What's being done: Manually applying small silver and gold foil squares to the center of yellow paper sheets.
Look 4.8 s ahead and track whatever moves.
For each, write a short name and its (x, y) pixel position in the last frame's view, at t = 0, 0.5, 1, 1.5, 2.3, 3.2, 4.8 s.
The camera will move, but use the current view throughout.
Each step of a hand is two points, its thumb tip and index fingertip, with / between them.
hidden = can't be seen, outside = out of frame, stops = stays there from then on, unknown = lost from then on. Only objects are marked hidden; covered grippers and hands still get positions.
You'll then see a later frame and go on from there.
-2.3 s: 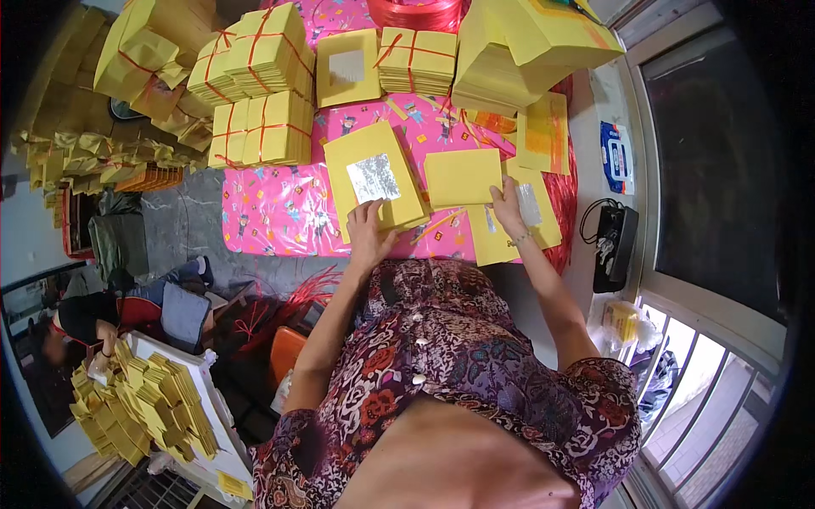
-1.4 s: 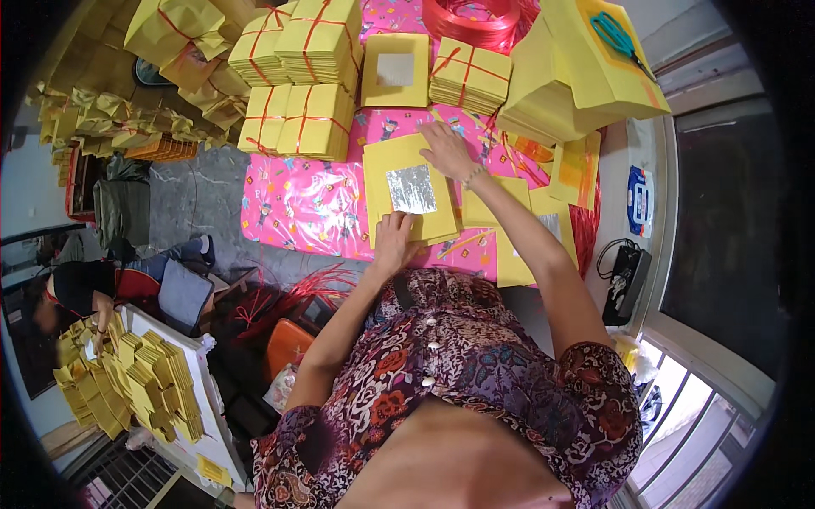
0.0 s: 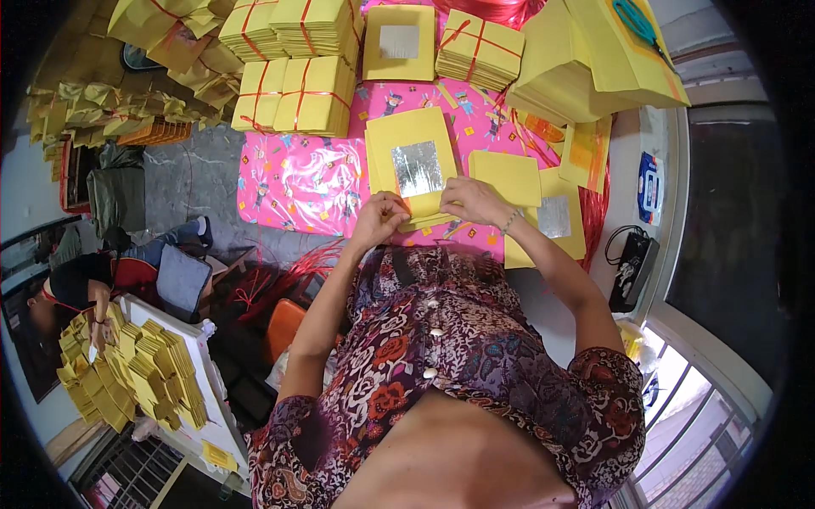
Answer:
yellow paper sheet with silver foil: (414, 164) (415, 163) (411, 159) (410, 135) (403, 138) (400, 136) (396, 125)
left hand: (406, 218)/(404, 212) (406, 215)/(404, 212) (403, 211)/(400, 208) (429, 191)/(429, 153) (434, 184)/(426, 142) (438, 192)/(423, 147) (364, 140)/(354, 132)
right hand: (445, 211)/(450, 206) (444, 209)/(450, 206) (443, 196)/(446, 190) (424, 117)/(429, 113) (409, 120)/(403, 112) (417, 129)/(417, 120) (414, 152)/(415, 144)

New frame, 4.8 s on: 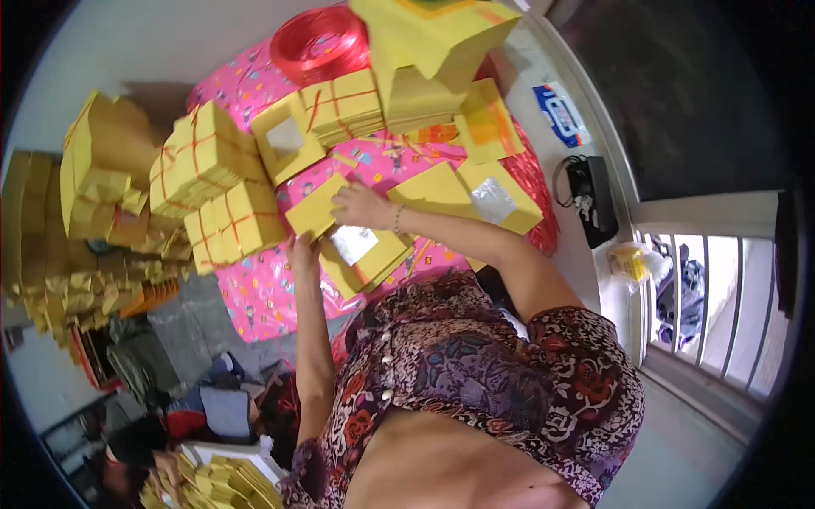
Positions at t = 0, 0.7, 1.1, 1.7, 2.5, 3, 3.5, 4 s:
yellow paper sheet with silver foil: (320, 207) (421, 188) (424, 196) (404, 203) stops
yellow paper sheet with silver foil: (360, 251) (360, 251) (360, 251) (360, 251) (329, 241) stops
left hand: (305, 231)/(297, 228) (353, 248)/(343, 235) (357, 264)/(351, 253) (371, 283)/(357, 264) (365, 276)/(362, 273) stops
right hand: (344, 221)/(340, 215) (452, 187)/(458, 167) (456, 194)/(465, 174) (421, 218)/(413, 205) (392, 253)/(394, 247) (388, 251)/(393, 245) stops

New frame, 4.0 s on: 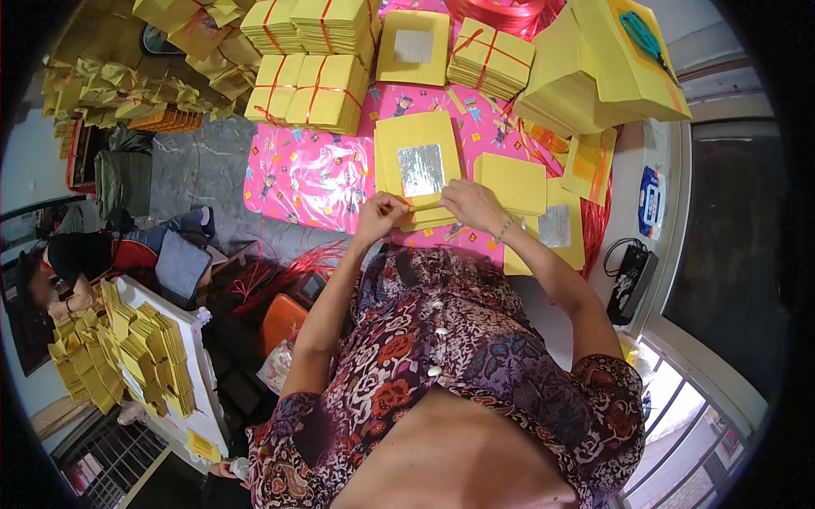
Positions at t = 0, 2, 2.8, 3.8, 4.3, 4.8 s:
yellow paper sheet with silver foil: (419, 163) (411, 138) (421, 139) (419, 134) (466, 133) (516, 178)
left hand: (406, 210)/(403, 207) (450, 190)/(435, 144) (438, 194)/(426, 144) (390, 151)/(372, 142) (430, 153)/(417, 132) (415, 205)/(417, 190)
right hand: (443, 204)/(451, 201) (420, 127)/(417, 115) (440, 164)/(444, 159) (435, 160)/(438, 153) (493, 148)/(494, 139) (537, 195)/(542, 186)

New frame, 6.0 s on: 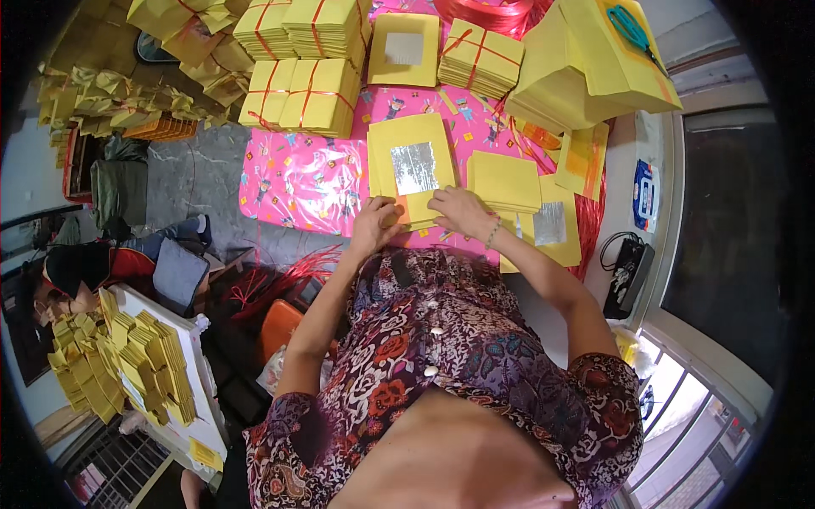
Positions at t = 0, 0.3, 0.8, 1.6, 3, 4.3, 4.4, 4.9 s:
yellow paper sheet with silver foil: (411, 168) (412, 166) (413, 164) (409, 160) (396, 132) (411, 135) (410, 137) (415, 133)
left hand: (400, 226)/(399, 210) (400, 218)/(395, 212) (399, 214)/(395, 210) (401, 209)/(393, 200) (432, 192)/(424, 154) (416, 200)/(403, 158) (414, 200)/(400, 159) (384, 154)/(381, 138)
right hand: (439, 219)/(436, 209) (436, 213)/(440, 209) (435, 209)/(439, 207) (433, 198)/(440, 193) (410, 130)/(406, 121) (428, 166)/(432, 154) (425, 167)/(429, 155) (422, 161)/(423, 156)

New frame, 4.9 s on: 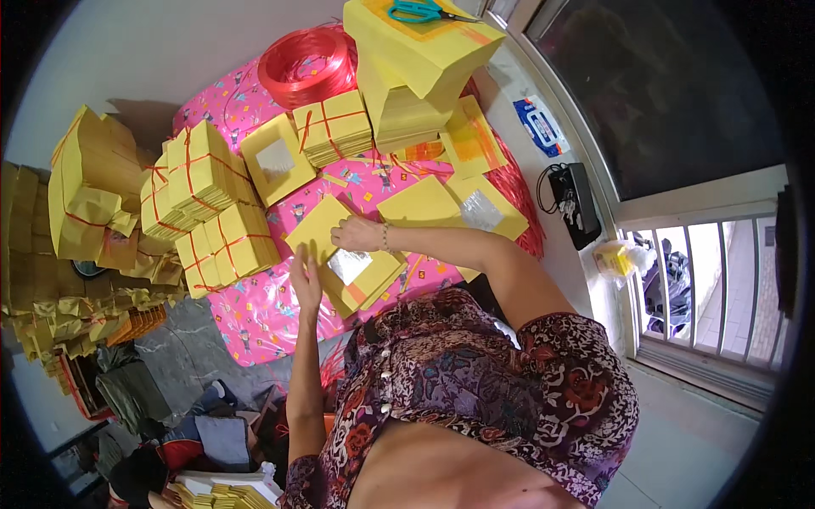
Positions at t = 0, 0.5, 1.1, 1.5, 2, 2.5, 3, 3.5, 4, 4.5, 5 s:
yellow paper sheet with silver foil: (318, 229) (305, 218) (407, 205) (406, 213) (384, 218) stops
yellow paper sheet with silver foil: (355, 268) (355, 268) (355, 268) (355, 268) (355, 268) (355, 268) (317, 269) (315, 265) (316, 264) (316, 265) (292, 263)
left hand: (312, 258)/(303, 246) (301, 247)/(288, 241) (354, 275)/(340, 261) (357, 292)/(347, 276) (367, 299)/(352, 279) (363, 304)/(346, 285) (361, 306)/(353, 296) (356, 297)/(353, 296) (356, 297)/(354, 295) (354, 295)/(354, 293) (338, 289)/(318, 278)
right hand: (344, 242)/(343, 238) (334, 218)/(333, 192) (447, 194)/(450, 177) (443, 203)/(447, 184) (440, 201)/(433, 186) (387, 274)/(375, 269) (383, 276)/(388, 270) (376, 274)/(381, 267) (376, 272)/(382, 266) (378, 271)/(383, 265) (351, 244)/(355, 238)

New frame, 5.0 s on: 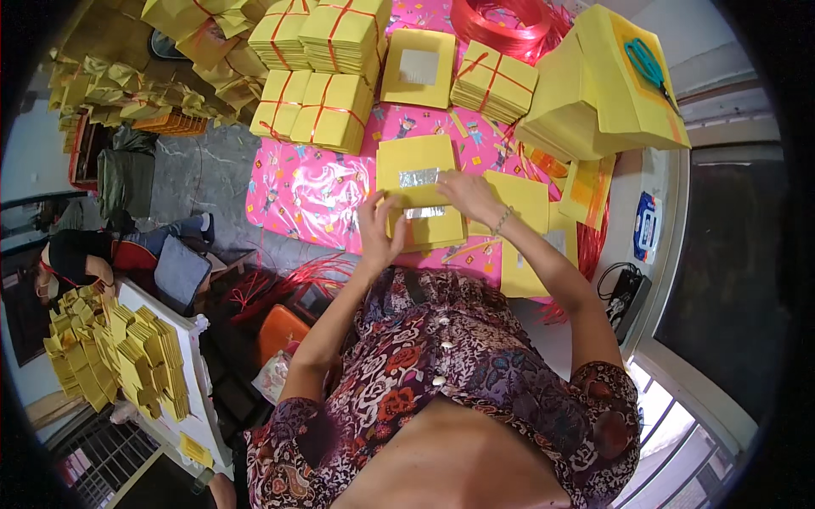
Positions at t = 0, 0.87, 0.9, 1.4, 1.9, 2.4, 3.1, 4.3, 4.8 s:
yellow paper sheet with silver foil: (416, 174) (415, 166) (415, 165) (412, 166) (410, 166) (418, 163) (417, 163) (507, 190) (505, 202)
left hand: (401, 217)/(393, 196) (437, 206)/(433, 170) (437, 206)/(433, 170) unknown
right hand: (440, 189)/(446, 186) (423, 150)/(420, 140) (423, 149)/(421, 140) unknown

